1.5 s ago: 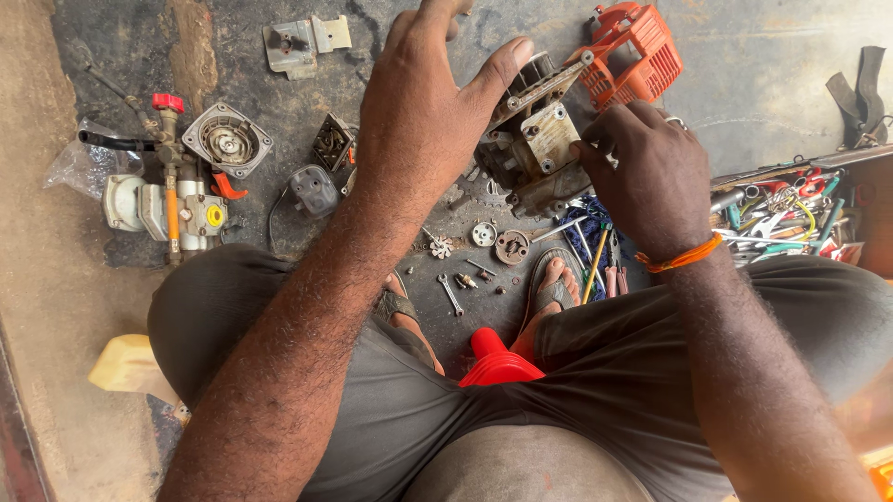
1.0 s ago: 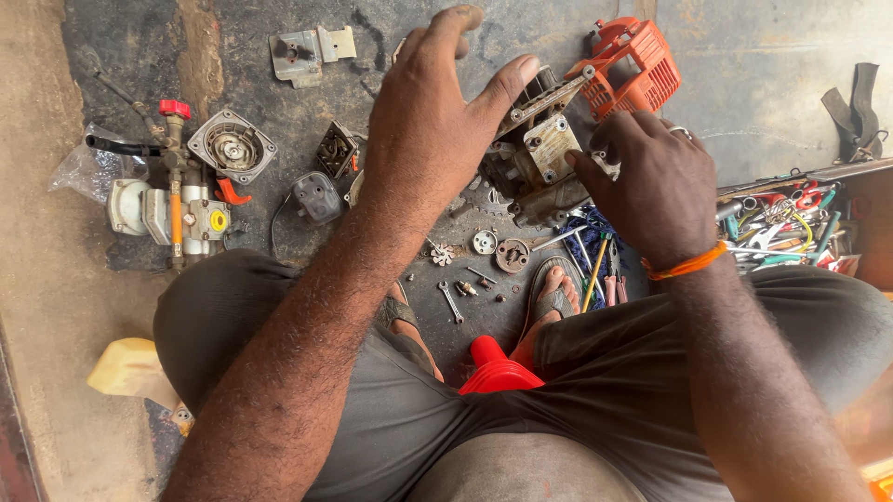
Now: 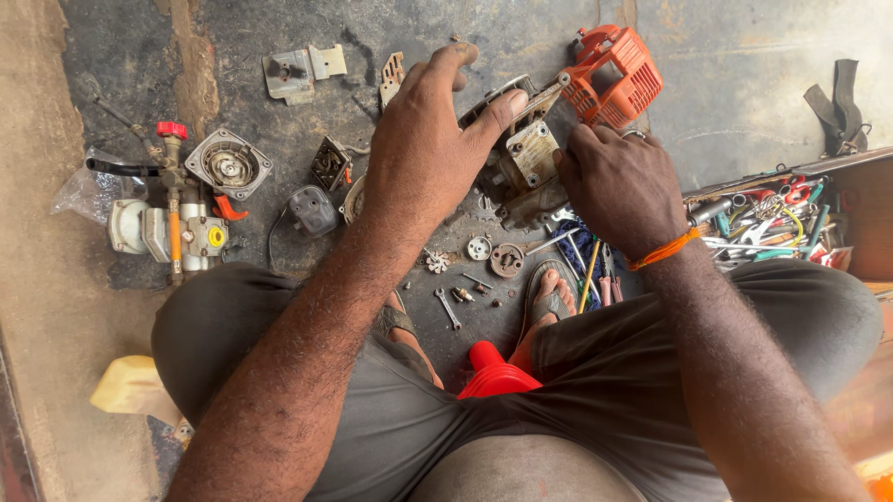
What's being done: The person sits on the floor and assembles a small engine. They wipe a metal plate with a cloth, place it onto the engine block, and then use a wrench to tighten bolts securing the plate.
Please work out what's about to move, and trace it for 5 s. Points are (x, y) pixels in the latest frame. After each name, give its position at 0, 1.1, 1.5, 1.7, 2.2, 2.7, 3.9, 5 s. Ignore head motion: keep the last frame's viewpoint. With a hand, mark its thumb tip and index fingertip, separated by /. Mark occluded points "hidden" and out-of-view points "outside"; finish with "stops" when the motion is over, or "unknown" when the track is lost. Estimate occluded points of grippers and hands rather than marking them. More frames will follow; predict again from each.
left hand: (519, 103)/(464, 54) (521, 107)/(470, 58) (524, 105)/(471, 53) (520, 108)/(468, 58) (525, 108)/(472, 55) (528, 104)/(475, 52) (526, 37)/(462, 1) (509, 100)/(453, 43)
right hand: (559, 155)/(583, 161) (560, 156)/(583, 157) (554, 158)/(585, 166) (558, 156)/(582, 154) (556, 158)/(584, 159) (551, 158)/(578, 168) (429, 283)/(425, 267) (498, 315)/(465, 295)

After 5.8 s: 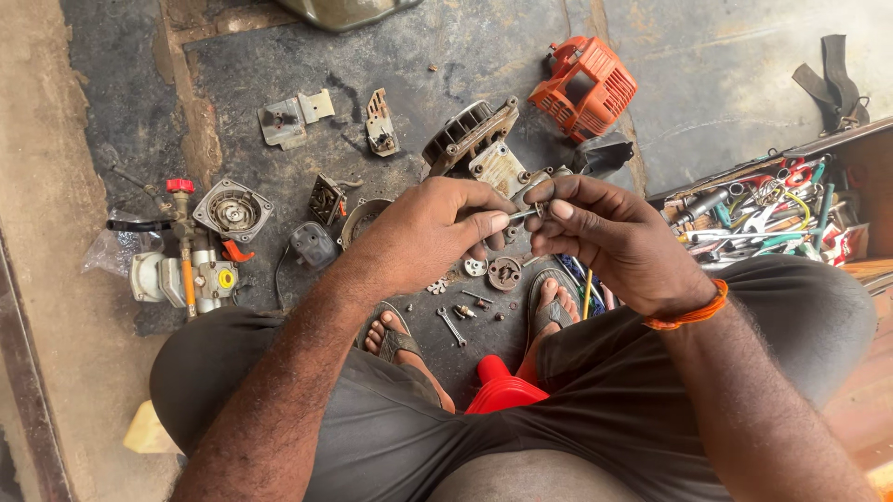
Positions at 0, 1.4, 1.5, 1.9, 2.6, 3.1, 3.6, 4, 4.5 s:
long silver bolt: (523, 213) (524, 198) (524, 198) (534, 201) (557, 185) (508, 191) (508, 195) (511, 196) hidden
left hand: (504, 222)/(510, 221) (489, 201)/(499, 194) (489, 201)/(499, 196) (505, 211)/(505, 205) (469, 223)/(464, 219) (468, 271)/(456, 252) (490, 203)/(454, 173) stops
right hand: (560, 208)/(531, 200) (564, 206)/(555, 188) (568, 203)/(558, 185) (575, 198)/(562, 182) (585, 185)/(575, 164) (527, 189)/(532, 166) (524, 195)/(528, 171) (509, 208)/(515, 190) (506, 199)/(522, 182)

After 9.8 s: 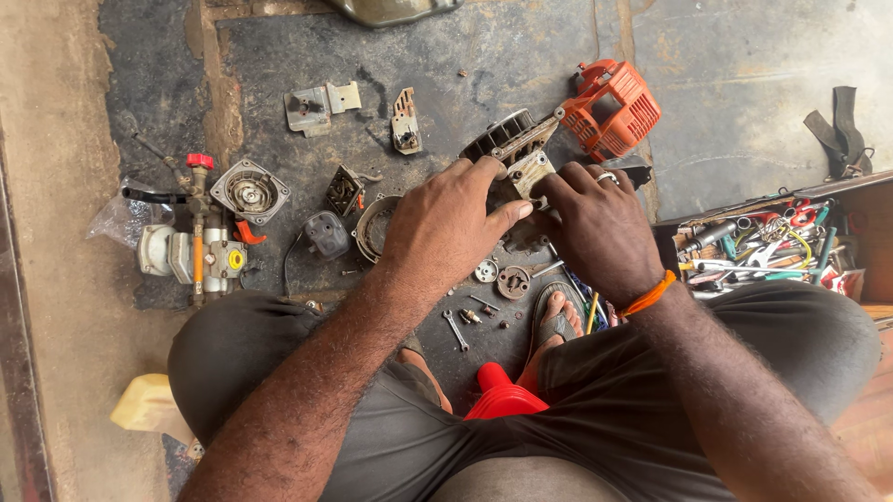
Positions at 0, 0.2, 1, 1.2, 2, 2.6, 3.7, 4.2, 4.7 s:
left hand: (526, 211)/(492, 171) (528, 209)/(494, 170) (523, 213)/(490, 163) (526, 207)/(493, 160) (512, 201)/(518, 140) (506, 183)/(531, 138) (507, 179)/(531, 138) (492, 187)/(517, 142) (500, 197)/(515, 138)
right hand: (533, 223)/(542, 194) (537, 213)/(544, 196) (536, 214)/(549, 196) (536, 214)/(548, 199) (532, 209)/(547, 199) (531, 211)/(546, 200) (531, 201)/(550, 191) (535, 201)/(545, 185) (534, 208)/(537, 182)

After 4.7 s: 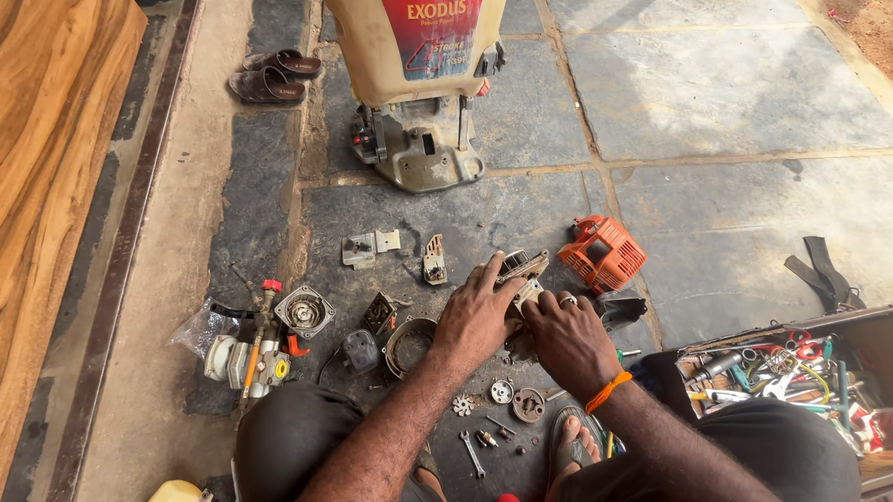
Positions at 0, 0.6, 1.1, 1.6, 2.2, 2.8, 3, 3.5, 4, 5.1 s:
left hand: (507, 323)/(517, 278) (512, 329)/(518, 277) (508, 330)/(517, 281) (506, 325)/(519, 279) (523, 311)/(517, 276) (457, 262)/(449, 261) (452, 324)/(444, 328) (446, 359)/(442, 362) (443, 376)/(434, 365) (433, 271)/(436, 272)
right hand: (534, 333)/(536, 312) (528, 326)/(546, 312) (534, 334)/(545, 323) (533, 332)/(549, 316) (533, 327)/(544, 314) (528, 330)/(542, 318) (528, 328)/(540, 318) (528, 326)/(542, 314) (539, 314)/(550, 299) (590, 291)/(578, 241)

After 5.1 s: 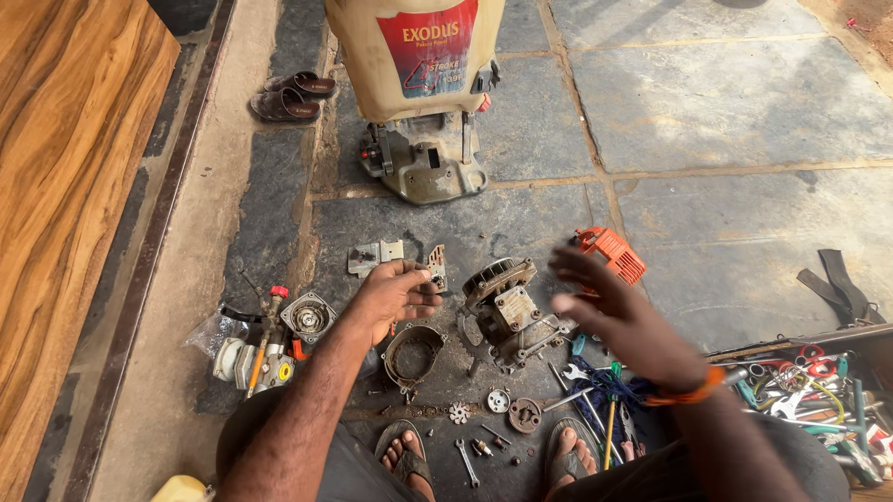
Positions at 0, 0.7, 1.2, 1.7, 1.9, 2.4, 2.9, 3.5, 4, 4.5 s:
long silver bolt: hidden (528, 310) (527, 265) (539, 291) (533, 290) (529, 290) (524, 291) (528, 289) (522, 291) (519, 294)
long silver bolt: hidden (509, 280) hidden hidden hidden (461, 271) stops
left hand: (425, 279)/(428, 280) (493, 278)/(507, 276) (499, 259)/(495, 272) (483, 263)/(468, 251) (483, 261)/(471, 253) (484, 260)/(477, 258) stops
right hand: (555, 296)/(550, 249) (549, 308)/(557, 296) (551, 281)/(553, 265) (553, 294)/(552, 280) (547, 292)/(547, 277) (544, 293)/(542, 278) (535, 295)/(533, 283) (541, 294)/(539, 281) (535, 298)/(533, 287) (527, 298)/(530, 288)

